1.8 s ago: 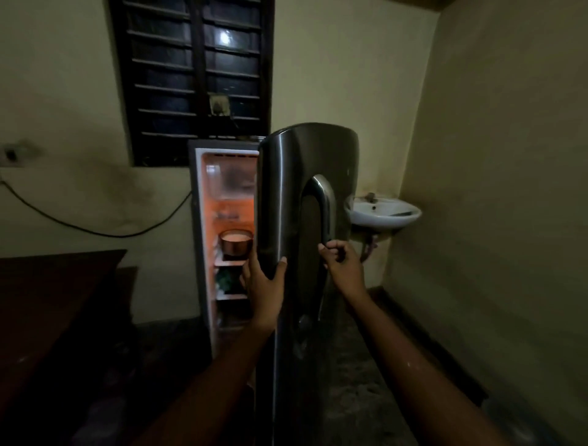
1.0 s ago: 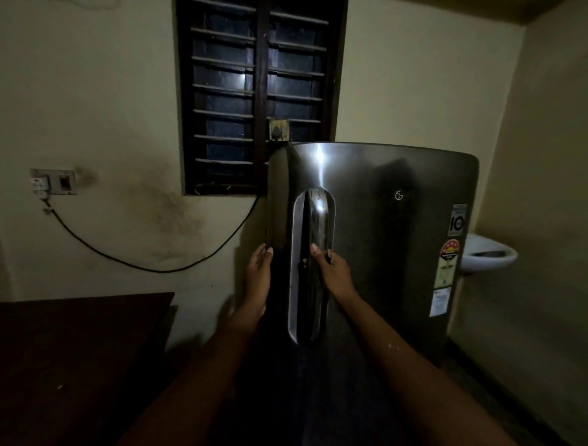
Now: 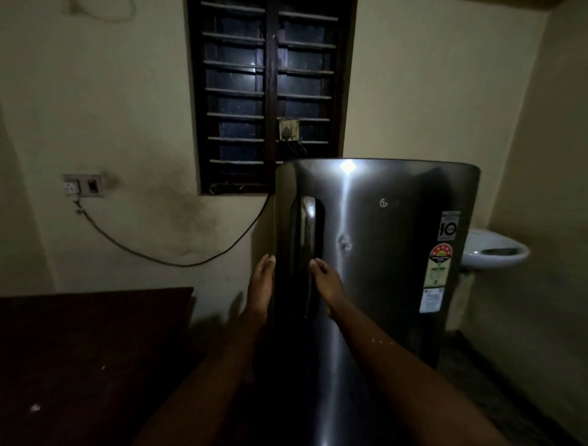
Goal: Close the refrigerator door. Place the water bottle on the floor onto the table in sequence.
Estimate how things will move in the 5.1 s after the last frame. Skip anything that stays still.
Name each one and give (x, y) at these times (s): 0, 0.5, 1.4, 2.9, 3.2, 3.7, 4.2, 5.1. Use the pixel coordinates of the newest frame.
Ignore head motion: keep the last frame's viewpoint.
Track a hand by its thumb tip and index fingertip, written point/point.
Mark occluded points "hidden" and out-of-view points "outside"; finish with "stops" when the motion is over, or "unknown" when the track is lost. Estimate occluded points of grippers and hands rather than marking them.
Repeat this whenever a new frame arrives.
steel refrigerator door: (367, 299) (375, 341) stops
left hand: (274, 261)/(269, 257) (233, 379)/(227, 362) unknown
right hand: (311, 264)/(313, 263) (322, 369)/(303, 366) unknown

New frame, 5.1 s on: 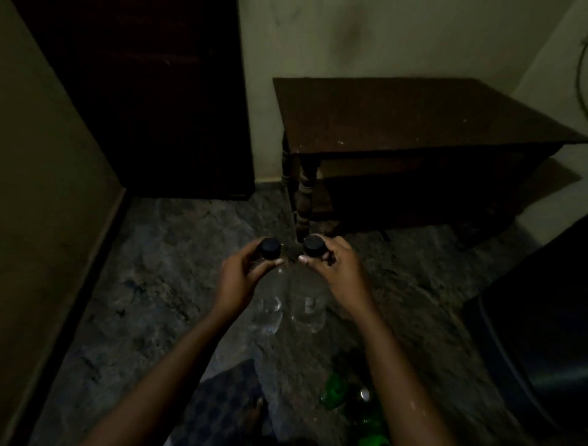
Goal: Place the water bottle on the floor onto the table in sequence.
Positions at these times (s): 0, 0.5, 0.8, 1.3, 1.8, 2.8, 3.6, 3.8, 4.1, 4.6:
clear bottle with black cap: (269, 292) (286, 146) (310, 113) (360, 89) (372, 75) (355, 70) stops
clear bottle with black cap: (310, 290) (321, 130) (338, 98) (386, 76) (392, 62) (372, 60) stops
left hand: (280, 259)/(276, 240) (297, 94)/(300, 81) (321, 65)/(322, 54) (375, 47)/(373, 39) (385, 40)/(383, 34) (369, 36)/(363, 32) (357, 63)/(356, 62) (343, 71)/(344, 71) (330, 78)/(333, 81) (310, 109)/(314, 116)
right hand: (300, 252)/(307, 232) (315, 90)/(319, 78) (337, 59)/(341, 51) (387, 44)/(388, 39) (393, 35)/(395, 33) (378, 36)/(379, 35) (375, 62)/(370, 67) (365, 71)/(362, 77) (358, 78)/(356, 86) (340, 122)/(340, 132)

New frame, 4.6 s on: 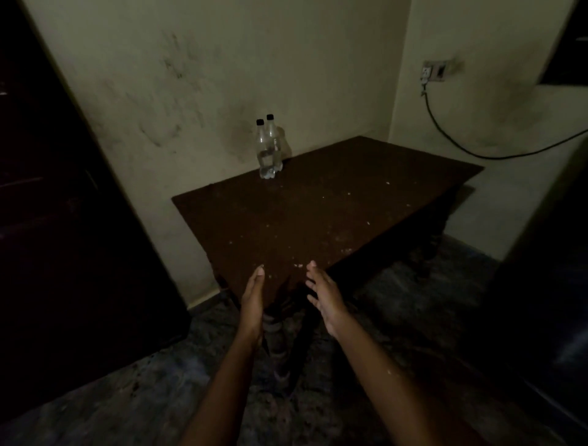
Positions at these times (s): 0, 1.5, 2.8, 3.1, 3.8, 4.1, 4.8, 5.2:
stainless steel bottle: hidden outside outside outside (339, 394) (348, 255) (332, 169) (297, 158)
green bottle with green cap: hidden outside outside outside (385, 356) (385, 230) (351, 155) (311, 147)
left hand: (265, 270)/(268, 266) outside outside outside (375, 330)/(371, 304) (377, 206)/(366, 188) (345, 132)/(341, 121) (301, 125)/(295, 117)
right hand: (310, 266)/(307, 270) outside outside outside (379, 309)/(380, 290) (381, 195)/(379, 177) (349, 127)/(346, 119) (308, 120)/(303, 116)

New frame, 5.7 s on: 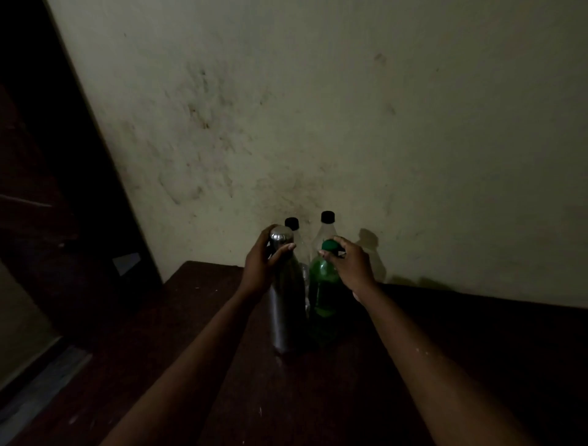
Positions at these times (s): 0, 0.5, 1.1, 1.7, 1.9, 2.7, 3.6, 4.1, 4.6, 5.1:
green bottle with green cap: (325, 294) (324, 293) (328, 279) stops
left hand: (292, 246)/(283, 228) (290, 240)/(283, 226) (234, 306)/(241, 293) outside outside unknown
right hand: (319, 250)/(330, 236) (316, 251)/(324, 241) (283, 317)/(289, 309) outside outside unknown

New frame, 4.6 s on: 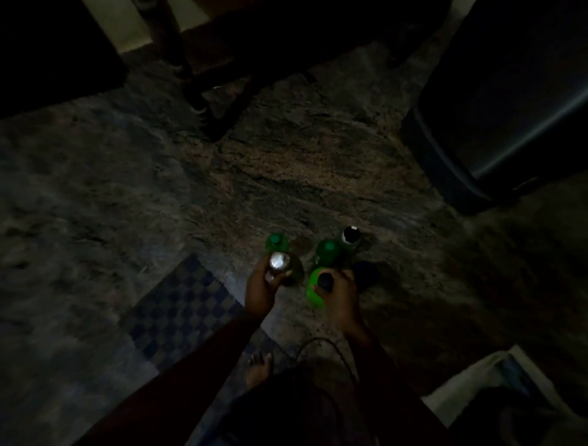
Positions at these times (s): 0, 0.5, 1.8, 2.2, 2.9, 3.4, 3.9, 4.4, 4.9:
dented stainless steel bottle: (283, 269) (128, 253) outside outside outside outside outside outside outside
bright green bottle with black cap: (320, 287) (210, 252) outside outside outside outside outside outside outside
left hand: (292, 272)/(277, 256) (110, 242)/(86, 198) outside outside outside outside outside outside outside
right hand: (315, 288)/(321, 275) (171, 220)/(178, 186) outside outside outside outside outside outside outside

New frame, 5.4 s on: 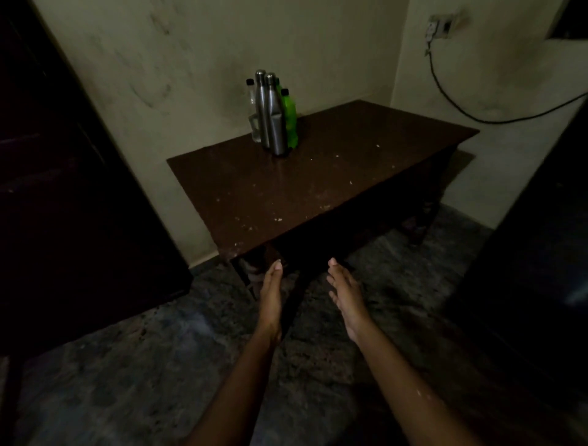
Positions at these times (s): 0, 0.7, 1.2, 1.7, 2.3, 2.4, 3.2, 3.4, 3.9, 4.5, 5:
green bottle with green cap: hidden outside outside outside outside outside outside outside (402, 330) (362, 154) (314, 119)
green bottle with green cap: hidden hidden outside outside outside outside outside outside (494, 308) (401, 121) (338, 97)
left hand: (279, 262)/(279, 257) outside outside outside outside outside outside outside (408, 292)/(396, 268) (365, 122)/(355, 111) (315, 100)/(310, 87)
right hand: (331, 259)/(329, 257) outside outside outside outside outside outside outside (426, 278)/(420, 252) (377, 115)/(373, 101) (318, 95)/(316, 86)

